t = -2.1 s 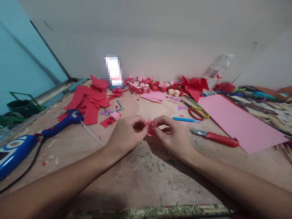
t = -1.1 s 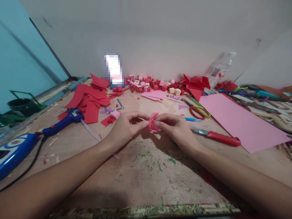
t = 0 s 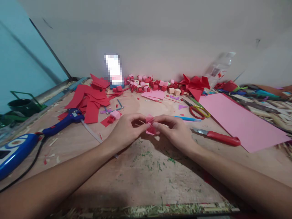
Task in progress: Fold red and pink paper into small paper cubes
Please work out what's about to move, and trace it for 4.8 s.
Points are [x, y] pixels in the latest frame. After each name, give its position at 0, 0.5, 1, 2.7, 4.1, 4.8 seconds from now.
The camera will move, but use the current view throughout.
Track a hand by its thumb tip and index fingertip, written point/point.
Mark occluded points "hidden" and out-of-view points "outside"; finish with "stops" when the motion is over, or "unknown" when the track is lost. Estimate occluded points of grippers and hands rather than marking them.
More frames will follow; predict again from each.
small pink folded paper box: [151, 126] [151, 127] [149, 123] [153, 117] [154, 116] [159, 114]
right hand: [153, 124]/[152, 125] [153, 126]/[149, 128] [152, 123]/[152, 123] [157, 121]/[154, 120] [158, 120]/[157, 118] [161, 119]/[161, 119]

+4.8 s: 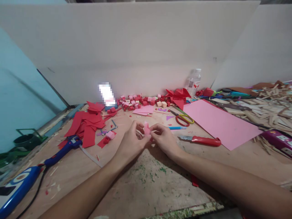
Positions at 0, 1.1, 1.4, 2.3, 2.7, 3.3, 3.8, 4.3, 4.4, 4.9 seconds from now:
left hand: [150, 134]/[145, 130] [141, 131]/[138, 132] [144, 130]/[142, 131] [145, 131]/[147, 129] [144, 129]/[145, 129] [145, 132]/[144, 127] [145, 133]/[145, 126] [145, 132]/[146, 126] [144, 132]/[146, 126] [144, 134]/[147, 129]
right hand: [149, 133]/[149, 133] [146, 130]/[150, 131] [145, 134]/[147, 133] [146, 135]/[144, 134] [145, 134]/[147, 130] [143, 136]/[143, 133] [144, 133]/[144, 135] [145, 133]/[145, 134] [145, 132]/[145, 133] [144, 135]/[144, 134]

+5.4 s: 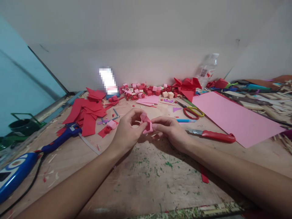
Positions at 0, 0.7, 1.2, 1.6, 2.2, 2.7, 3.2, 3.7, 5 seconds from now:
small pink folded paper box: [147, 123] [148, 126] [148, 127] [148, 128] [148, 128] [147, 130] [154, 123] [154, 124] [154, 125]
left hand: [147, 123]/[147, 118] [144, 126]/[148, 124] [143, 126]/[148, 125] [146, 127]/[147, 129] [143, 127]/[149, 117] [146, 125]/[151, 115] [153, 127]/[150, 119] [150, 126]/[152, 129] [150, 125]/[153, 125]
right hand: [150, 126]/[148, 125] [150, 127]/[148, 126] [150, 126]/[149, 127] [150, 126]/[150, 127] [150, 127]/[150, 126] [150, 126]/[150, 126] [156, 123]/[154, 123] [155, 125]/[153, 128] [153, 125]/[153, 128]

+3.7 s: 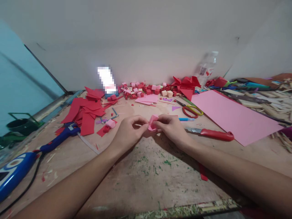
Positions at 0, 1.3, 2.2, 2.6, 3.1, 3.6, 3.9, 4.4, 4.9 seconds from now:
small pink folded paper box: [153, 123] [152, 124] [152, 126] [149, 124] [149, 127] stops

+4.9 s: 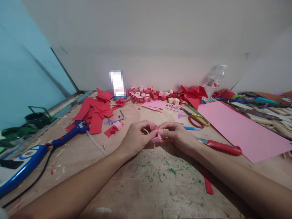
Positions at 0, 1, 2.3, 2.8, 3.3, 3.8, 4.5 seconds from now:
small pink folded paper box: [156, 134] [158, 130] [155, 133] [155, 133] [154, 132] [157, 128] [157, 128]
left hand: [159, 131]/[158, 134] [152, 129]/[155, 130] [150, 131]/[154, 133] [150, 132]/[154, 133] [150, 129]/[155, 131] [153, 127]/[156, 127] [154, 133]/[156, 135]
right hand: [158, 132]/[159, 132] [160, 127]/[159, 126] [155, 132]/[155, 129] [155, 132]/[156, 130] [156, 131]/[157, 130] [160, 127]/[156, 123] [159, 130]/[157, 123]

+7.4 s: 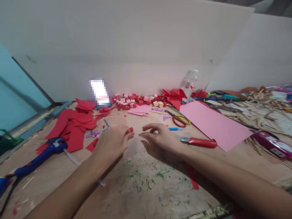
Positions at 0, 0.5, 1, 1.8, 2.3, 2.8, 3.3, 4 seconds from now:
small pink folded paper box: [130, 131] hidden hidden hidden [119, 129] stops
red folded paper triangle: hidden [175, 102] [173, 100] [134, 126] [140, 128] [137, 128] [144, 132] [145, 134]
left hand: [132, 133]/[129, 138] [140, 125]/[141, 125] [143, 104]/[143, 103] [133, 138]/[137, 140] [142, 145]/[144, 144] [140, 134]/[143, 136] [140, 136]/[135, 126] [142, 136]/[144, 138]
right hand: [143, 135]/[140, 131] [175, 101]/[173, 100] [174, 104]/[174, 98] [141, 130]/[138, 126] [143, 139]/[141, 132] [141, 137]/[138, 128] [143, 135]/[143, 131] [142, 136]/[140, 137]

